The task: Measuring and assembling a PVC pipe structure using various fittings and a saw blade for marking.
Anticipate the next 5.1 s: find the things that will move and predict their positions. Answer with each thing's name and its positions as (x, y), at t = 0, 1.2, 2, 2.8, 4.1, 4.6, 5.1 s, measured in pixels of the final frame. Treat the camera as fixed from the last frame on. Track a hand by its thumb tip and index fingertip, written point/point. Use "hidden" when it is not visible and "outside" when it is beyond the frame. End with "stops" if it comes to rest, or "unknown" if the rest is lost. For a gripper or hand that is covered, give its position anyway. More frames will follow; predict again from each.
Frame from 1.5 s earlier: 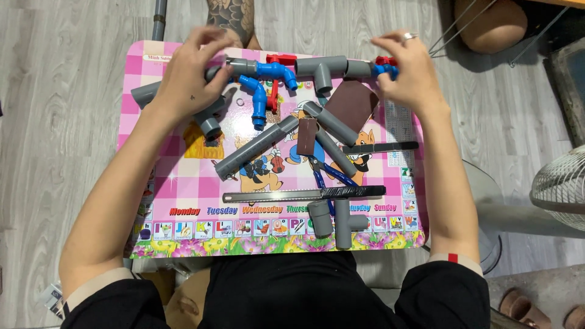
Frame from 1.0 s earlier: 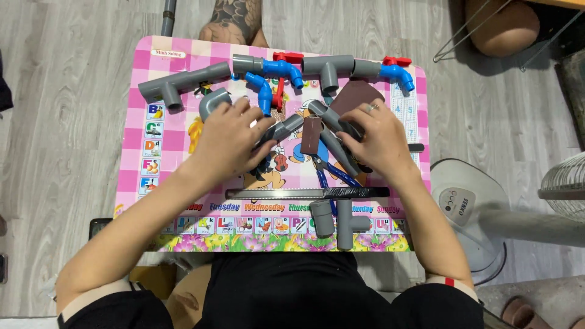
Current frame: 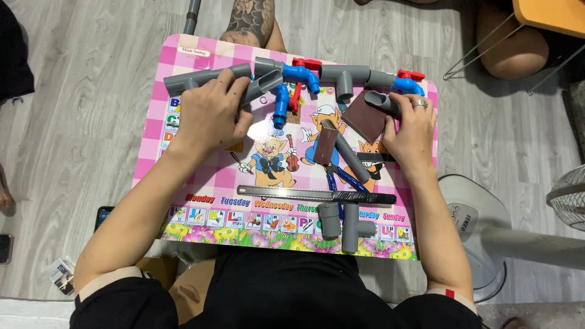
long gray PVC pipe with notched end: (241, 96) (234, 86) (225, 105) stops
small metal wire ring: (263, 101) (263, 101) hidden hidden (313, 171) (316, 170) (302, 141)
left hand: (244, 109)/(246, 81) (231, 88)/(235, 62) (239, 114)/(236, 95) (272, 132)/(270, 129) (312, 174)/(315, 164) (316, 177)/(318, 181) (300, 146)/(306, 139)
right hand: (387, 119)/(390, 96) (388, 121)/(391, 98) (383, 118)/(388, 95) (380, 115)/(388, 94) (320, 170)/(318, 165) (320, 163)/(318, 162) (339, 168)/(355, 169)

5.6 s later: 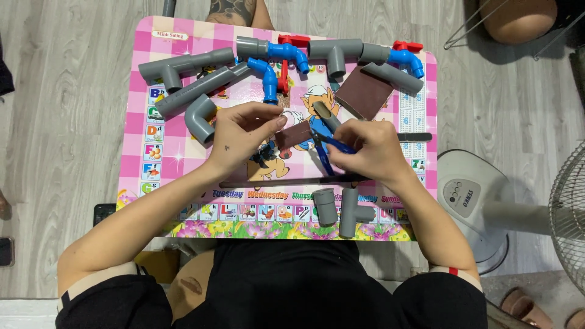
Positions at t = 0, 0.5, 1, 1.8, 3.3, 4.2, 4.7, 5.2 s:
blue-handled cutting pliers: (326, 147) (342, 117) (331, 140) (318, 145) stops
small metal wire ring: (285, 113) (289, 118) (290, 123) (284, 129) (294, 135) stops
left hand: (283, 121)/(283, 108) (285, 124)/(286, 112) (288, 129)/(283, 118) (276, 122)/(279, 121) (291, 138)/(281, 146) (290, 137)/(282, 144) stops
right hand: (327, 145)/(338, 140) (352, 106)/(349, 102) (315, 156)/(323, 126) (309, 151)/(302, 120) (309, 151)/(301, 138) (308, 149)/(302, 138) (309, 146)/(304, 143) (306, 149)/(302, 134)

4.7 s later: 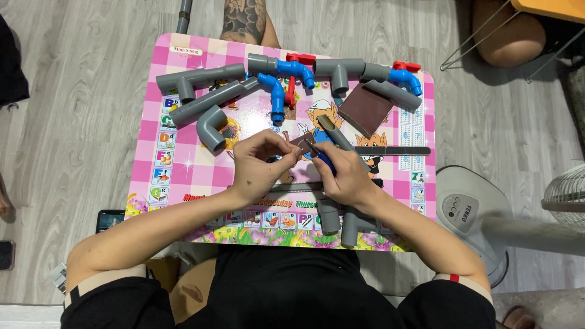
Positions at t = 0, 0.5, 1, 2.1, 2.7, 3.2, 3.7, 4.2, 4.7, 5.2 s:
left hand: (298, 150)/(290, 153) (299, 151)/(291, 152) (298, 150)/(289, 153) (299, 152)/(290, 154) (297, 152)/(289, 153) (303, 152)/(293, 154) (298, 148)/(286, 147) (299, 151)/(286, 143) (297, 144)/(303, 133) (295, 147)/(299, 140)

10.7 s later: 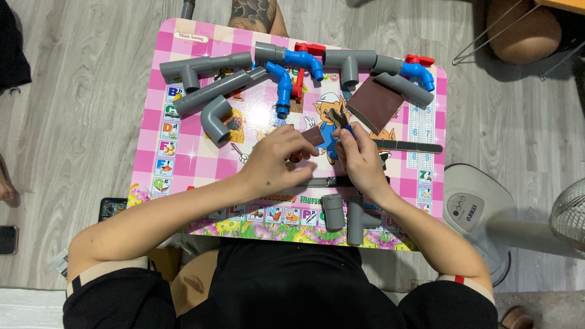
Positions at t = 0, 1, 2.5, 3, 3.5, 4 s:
blue-handled cutting pliers: (346, 132) (360, 130) (388, 120) stops
small brown sandpaper piece: (311, 137) (310, 139) (316, 138) (318, 135) (361, 104) (347, 118)
left hand: (311, 162)/(314, 155) (305, 150)/(300, 149) (302, 146)/(317, 132) (303, 140)/(314, 108) (294, 123)/(308, 112) (316, 147)/(329, 147)
right hand: (346, 132)/(333, 137) (341, 130)/(350, 105) (328, 139)/(323, 130) (336, 135)/(331, 134) (376, 112)/(367, 106) (355, 126)/(351, 121)

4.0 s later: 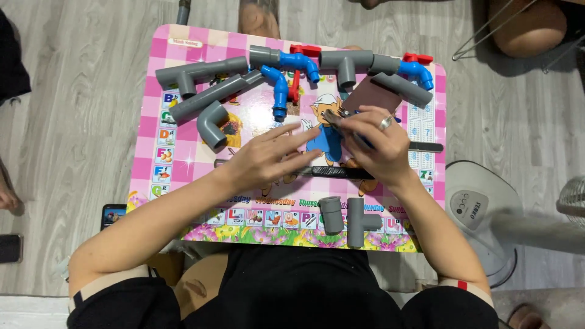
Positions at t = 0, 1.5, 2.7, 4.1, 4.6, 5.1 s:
short gray PVC pipe with slanted cut: (340, 127) (340, 127) (340, 127) (340, 127) (360, 101) (372, 96)
small brown sandpaper piece: (335, 120) (315, 135) (319, 126) (315, 107) stops
left hand: (306, 150)/(319, 149) (287, 119)/(300, 116) (265, 119)/(268, 96) (268, 124)/(270, 101) (265, 124)/(269, 101) (251, 104)/(270, 95)
right hand: (346, 126)/(340, 122) (321, 145)/(321, 142) (316, 157)/(322, 150) (348, 125)/(355, 120) (366, 112)/(364, 100) (333, 139)/(332, 129)

